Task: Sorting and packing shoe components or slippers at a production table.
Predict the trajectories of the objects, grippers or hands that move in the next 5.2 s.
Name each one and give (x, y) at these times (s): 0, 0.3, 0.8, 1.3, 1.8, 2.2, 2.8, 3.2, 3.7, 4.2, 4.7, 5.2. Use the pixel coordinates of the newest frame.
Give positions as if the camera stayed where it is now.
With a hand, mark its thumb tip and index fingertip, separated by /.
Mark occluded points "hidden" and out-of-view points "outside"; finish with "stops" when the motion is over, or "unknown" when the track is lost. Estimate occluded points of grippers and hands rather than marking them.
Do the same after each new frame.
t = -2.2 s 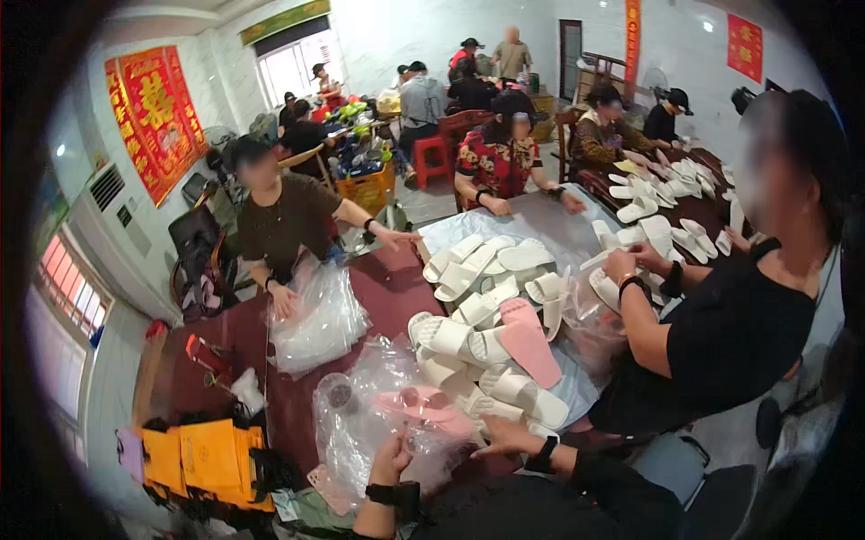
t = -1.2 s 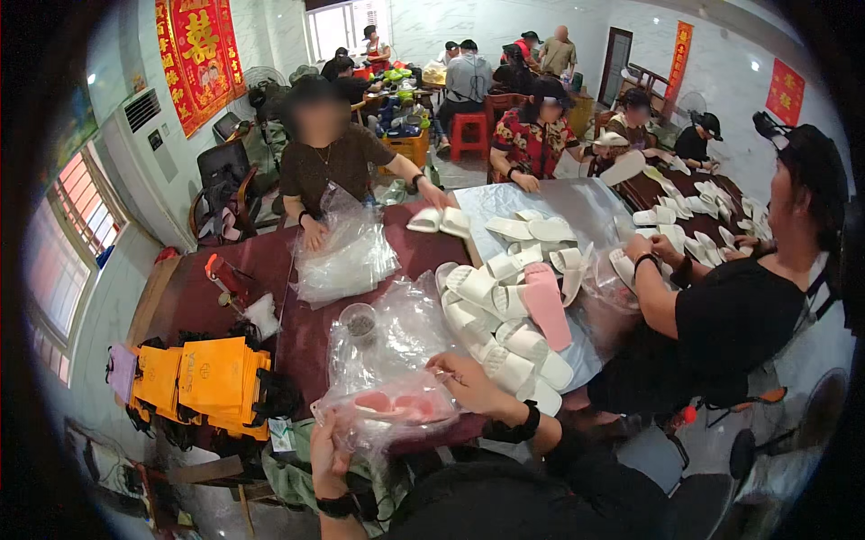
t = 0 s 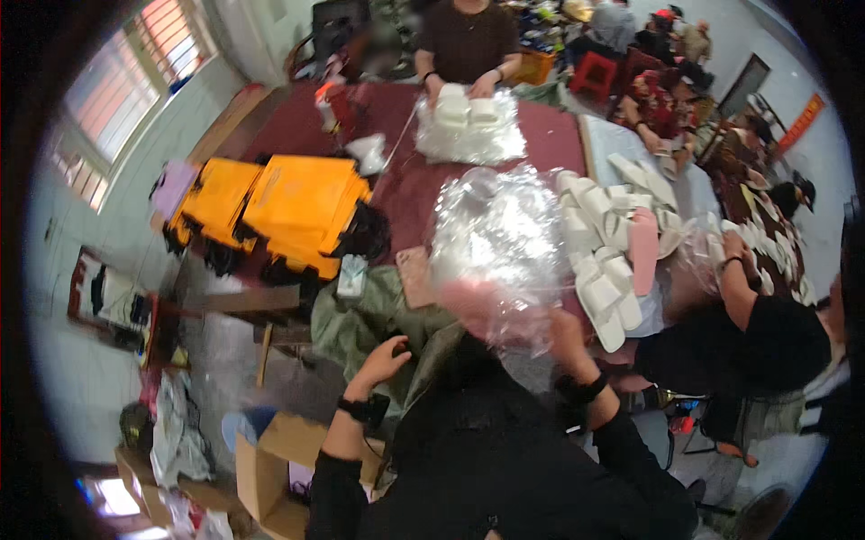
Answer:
pink slippers in clear plastic bag: (493, 308) (488, 297) (424, 326) (377, 337) (356, 354) hidden hidden hidden hidden hidden hidden hidden
pair of white quilted slippers: (607, 297) (607, 297) (607, 297) (607, 297) (607, 297) (607, 297) (607, 297) (607, 297) (607, 297) (607, 297) (603, 302) (585, 293)
green woven sack: (378, 324) (381, 338) (371, 348) (364, 361) (368, 351) (367, 348) (382, 350) (394, 299) stops
left hand: (411, 357)/(408, 342) (402, 390)/(390, 363) (375, 354)/(370, 328) (335, 381)/(333, 371) (328, 404)/(333, 395) (332, 406)/(338, 395) (346, 363)/(339, 359) (454, 307)/(457, 282) (492, 294)/(498, 274) (490, 305)/(492, 284) (486, 302)/(492, 281) (481, 305)/(489, 283)
right hand: (534, 330)/(533, 310) (529, 323)/(529, 298) (464, 338)/(467, 314) (418, 343)/(410, 319) (389, 346)/(370, 327) (407, 385)/(386, 363) (490, 353)/(488, 339) (553, 311)/(557, 299) (580, 315)/(595, 296) (573, 301)/(589, 283) (588, 308)/(603, 307) (585, 301)/(599, 300)

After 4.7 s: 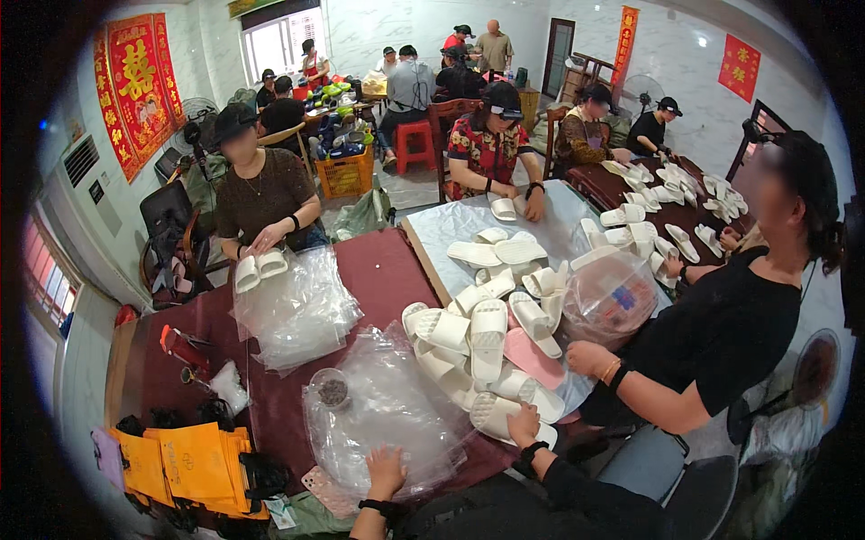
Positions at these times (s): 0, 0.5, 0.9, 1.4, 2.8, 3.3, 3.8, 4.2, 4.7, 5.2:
pair of white quilted slippers: (516, 409) (496, 409) (507, 408) (505, 414) (420, 431) (411, 426) (413, 427) (419, 428) (417, 424) (430, 427)
small clear plastic cup: (330, 390) (330, 390) (330, 390) (330, 390) (330, 390) (330, 393) (319, 375) stops
left hand: (406, 469)/(400, 447) (404, 471)/(400, 448) (402, 476)/(398, 451) (405, 472)/(402, 448) (395, 469)/(396, 452) (349, 414)/(330, 394) (339, 392)/(318, 373) (380, 459)/(375, 457) (395, 481)/(396, 462) (399, 477)/(396, 460)
right hand: (508, 416)/(523, 403) (501, 409)/(516, 397) (504, 410)/(524, 399) (507, 398)/(512, 402) (436, 416)/(438, 415) (417, 444)/(421, 427) (422, 435)/(425, 428) (424, 437)/(434, 421) (420, 432)/(429, 424) (443, 431)/(440, 426)

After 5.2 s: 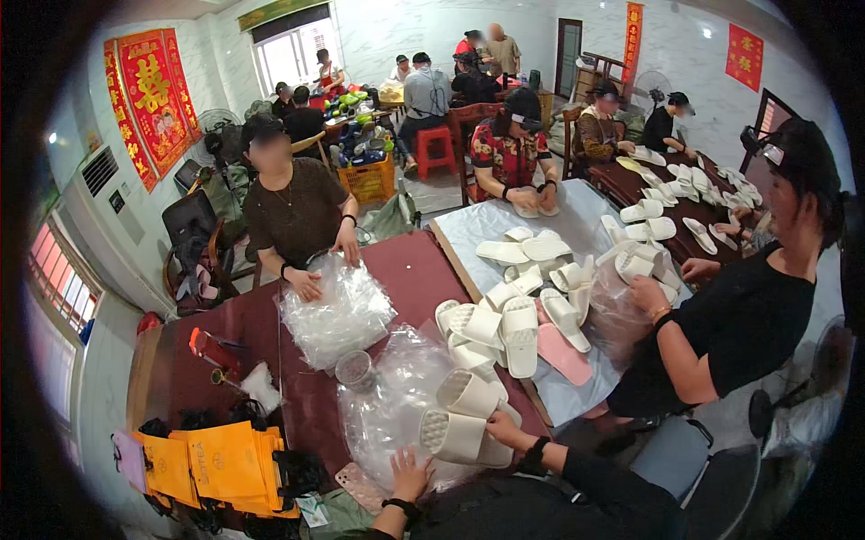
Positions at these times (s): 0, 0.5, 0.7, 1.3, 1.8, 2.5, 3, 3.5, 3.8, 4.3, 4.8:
pair of white quilted slippers: (466, 418) (478, 444) (478, 444) (479, 449) (481, 434) (472, 417) (469, 414) (473, 404) (476, 411) (457, 417) (465, 420)
clear plastic bag: hidden (398, 407) (395, 406) (401, 410) (412, 401) (420, 398) (431, 398) (444, 379) (437, 390) (431, 413) (446, 411)
left hand: (432, 472)/(430, 454) (438, 460)/(432, 445) (428, 450)/(429, 436) (421, 429)/(418, 421) (427, 429)/(426, 415) (446, 432)/(445, 416) (470, 442)/(479, 423) (459, 440)/(449, 412) (443, 447)/(434, 417) (429, 455)/(432, 450) (438, 455)/(437, 456)
right hand: (478, 423)/(475, 419) (489, 448)/(480, 438) (488, 449)/(478, 438) (490, 440)/(480, 436) (490, 423)/(488, 421) (466, 429)/(474, 427) (472, 431)/(476, 430) (481, 420)/(486, 414) (482, 415)/(488, 410) (469, 447)/(466, 425) (502, 461)/(512, 460)

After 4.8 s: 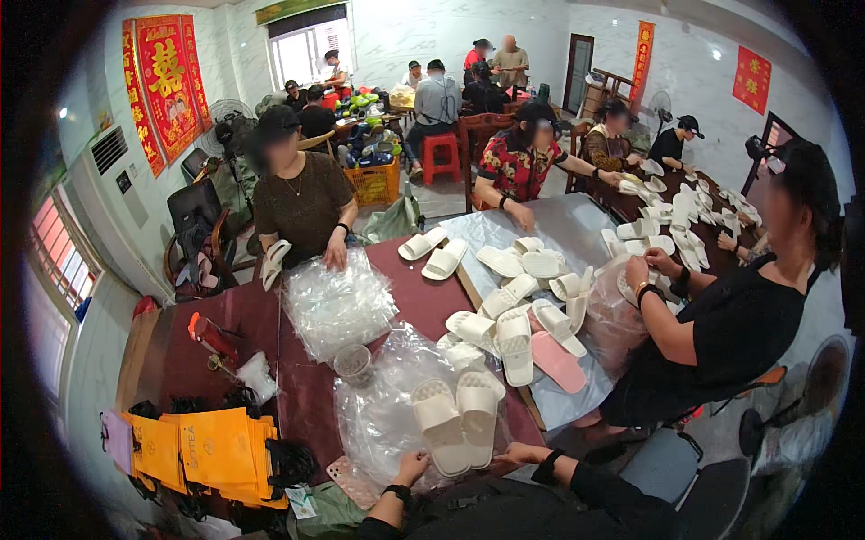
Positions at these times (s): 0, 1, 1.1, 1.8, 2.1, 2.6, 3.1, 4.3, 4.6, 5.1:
pair of white quilted slippers: (458, 421) (454, 423) (456, 423) (449, 404) (446, 441) (448, 416) (442, 420) (402, 430) (356, 529) (352, 535)
clear plastic bag: (439, 412) (438, 412) (440, 412) (449, 409) (446, 430) (449, 422) (438, 423) (398, 434) (364, 528) (360, 537)
green woven sack: (328, 513) (328, 513) (328, 513) (328, 513) (328, 513) (328, 513) (328, 513) outside outside (356, 534)
left hand: (430, 455)/(428, 456) (428, 454)/(431, 460) (429, 451)/(433, 459) (381, 415)/(397, 432) (370, 420)/(390, 438) (400, 419)/(416, 434) (446, 433)/(457, 445) (386, 528)/(365, 524) outside/(390, 539) outside
right hand: (493, 463)/(502, 463) (497, 435)/(503, 439) (500, 433)/(505, 436) (518, 377)/(514, 391) (515, 375)/(510, 387) (501, 385)/(507, 374) (443, 452)/(448, 400) (485, 403)/(477, 397) (397, 510)/(375, 502) (354, 529)/(346, 524)

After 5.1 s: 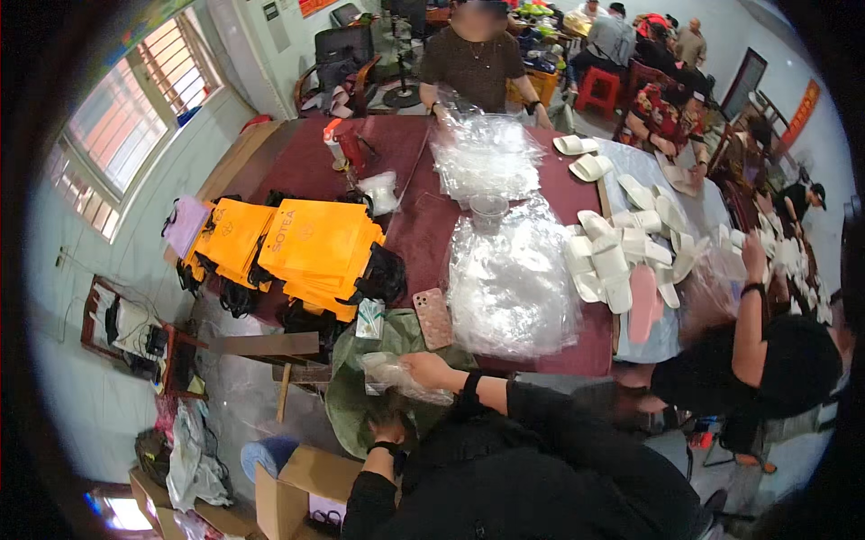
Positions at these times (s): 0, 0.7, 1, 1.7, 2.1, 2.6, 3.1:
pair of white quilted slippers: (601, 267) (601, 267) (601, 267) (601, 267) (601, 267) (601, 267) (606, 246)
left hand: (408, 437)/(395, 421) (385, 458)/(387, 448) (389, 455)/(387, 442) (498, 345)/(505, 332) (499, 337)/(500, 319) (499, 349)/(500, 325) (496, 350)/(499, 326)
right hand: (405, 369)/(398, 362) (382, 387)/(382, 371) (391, 396)/(387, 384) (539, 334)/(538, 326) (591, 295)/(601, 284) (608, 267)/(631, 251) (614, 257)/(615, 249)

